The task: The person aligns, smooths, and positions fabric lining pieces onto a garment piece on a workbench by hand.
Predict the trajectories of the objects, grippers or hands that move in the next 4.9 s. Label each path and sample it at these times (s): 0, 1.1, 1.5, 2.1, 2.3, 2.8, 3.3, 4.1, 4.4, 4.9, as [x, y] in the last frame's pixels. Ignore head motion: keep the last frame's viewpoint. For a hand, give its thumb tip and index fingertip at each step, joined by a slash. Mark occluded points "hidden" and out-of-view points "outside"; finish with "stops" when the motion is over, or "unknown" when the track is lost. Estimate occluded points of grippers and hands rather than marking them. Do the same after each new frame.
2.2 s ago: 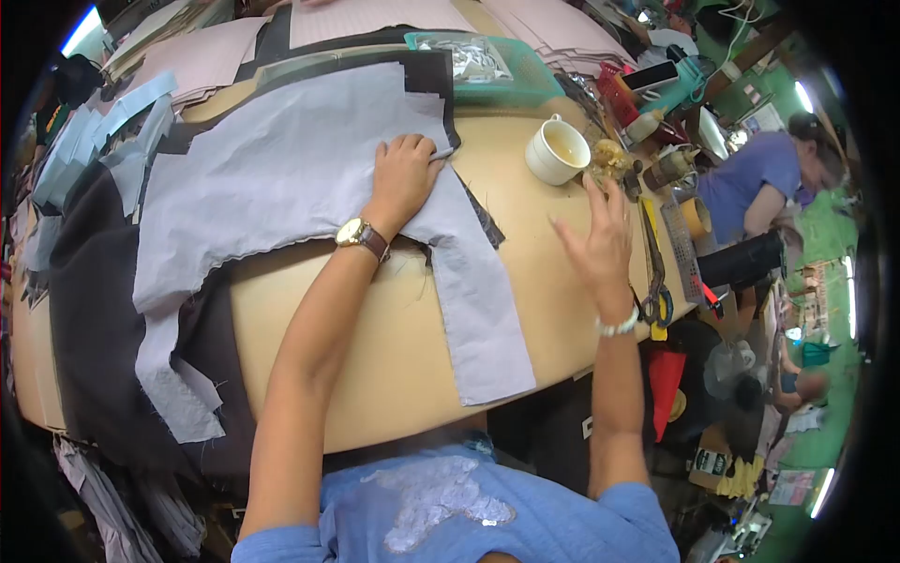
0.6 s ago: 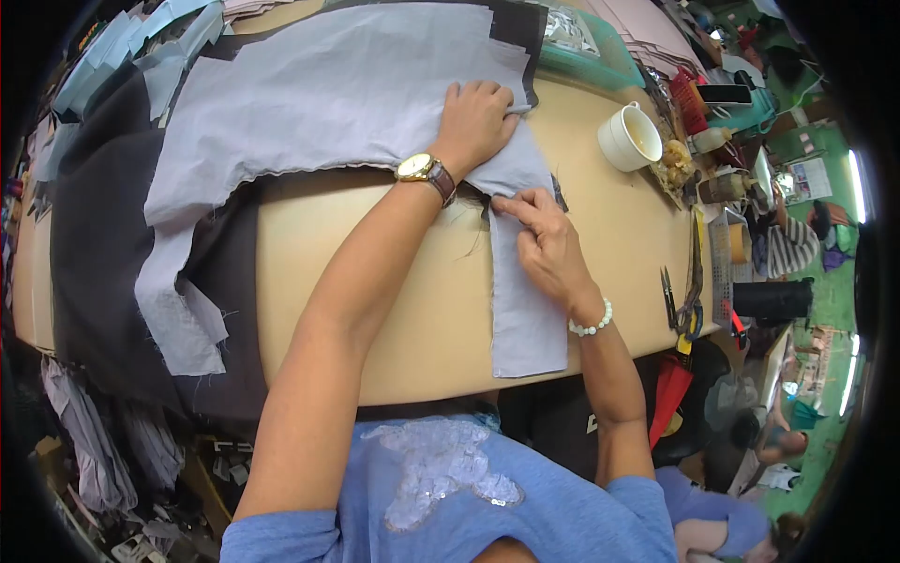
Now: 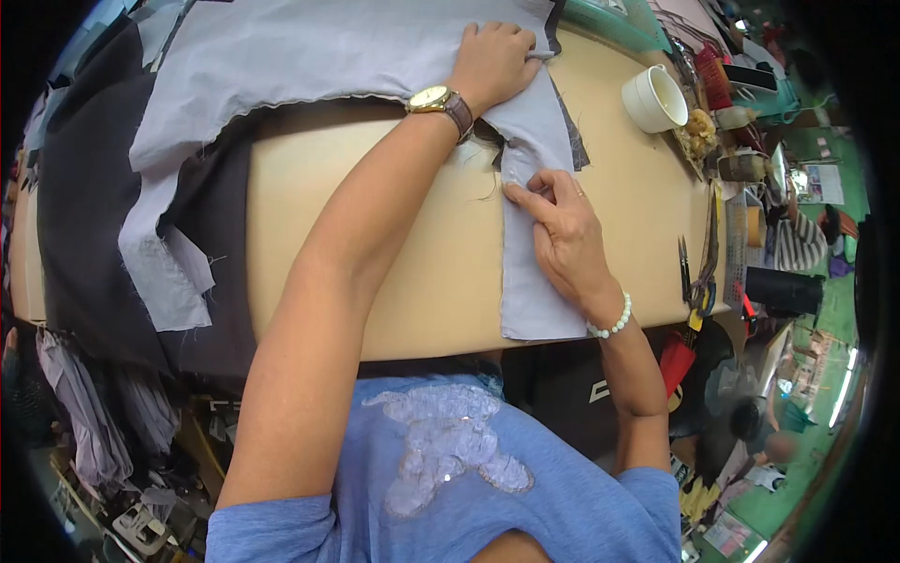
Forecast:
light gray lining with dark backing panel: [337, 45] [337, 45] [337, 45] [337, 45] [337, 45] [360, 25] outside [442, 5] [425, 4] [423, 12]
left hand: [536, 61]/[525, 48] [536, 61]/[524, 50] [535, 60]/[522, 50] [537, 64]/[528, 50] [556, 66]/[522, 53] [207, 51]/[175, 43] [201, 47]/[203, 19] [300, 284]/[290, 255] [291, 275]/[287, 256] [401, 291]/[396, 273]
right hand: [541, 218]/[512, 189] [525, 360]/[517, 329] [487, 356]/[512, 300] [647, 223]/[669, 196] [604, 194]/[644, 157] [509, 51]/[562, 14] [609, 10]/outside [673, 87]/[681, 82] [696, 122]/[684, 116] [432, 165]/[452, 70]

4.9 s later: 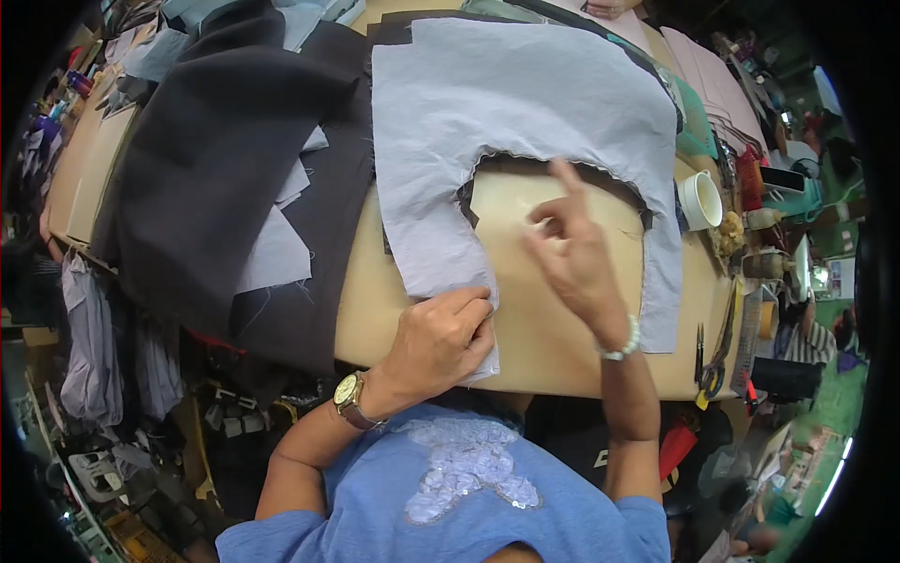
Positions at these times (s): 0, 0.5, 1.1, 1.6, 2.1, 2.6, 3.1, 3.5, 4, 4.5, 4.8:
left hand: [486, 324]/[487, 309] [380, 293]/[394, 302] [423, 146]/[467, 157] [453, 174]/[448, 158] [453, 184]/[437, 151] [446, 181]/[447, 168] [459, 219]/[464, 186] [461, 208]/[465, 193] [435, 164]/[413, 120] [458, 248]/[471, 162] [456, 255]/[462, 139]
right hand: [532, 232]/[561, 161] [481, 235]/[514, 173] [503, 243]/[545, 187] [472, 310]/[522, 245] [470, 217]/[511, 142] [495, 198]/[547, 129] [503, 193]/[545, 128] [504, 154]/[566, 100] [471, 272]/[543, 209] [502, 251]/[509, 193] [499, 223]/[465, 196]

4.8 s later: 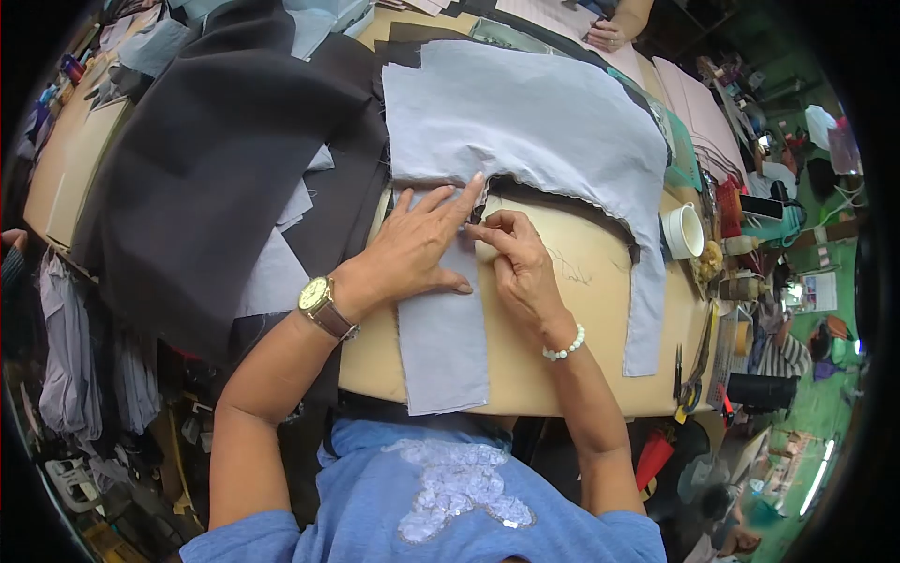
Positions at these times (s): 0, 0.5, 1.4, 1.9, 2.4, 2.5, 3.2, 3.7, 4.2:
light gray lining with dark backing panel: [532, 115] [532, 115] [532, 115] [532, 115] [532, 115] [532, 115] [532, 115] [560, 113] outside
left hand: [459, 286]/[476, 174] [460, 286]/[474, 178] [450, 308]/[472, 183] unknown
right hand: [502, 256]/[472, 229] [496, 250]/[470, 231] [497, 311]/[474, 294] [504, 409]/[487, 397] [491, 402]/[480, 377] [488, 424]/[478, 399] [597, 263]/[630, 227] [576, 298]/[616, 264] [589, 267]/[639, 241]

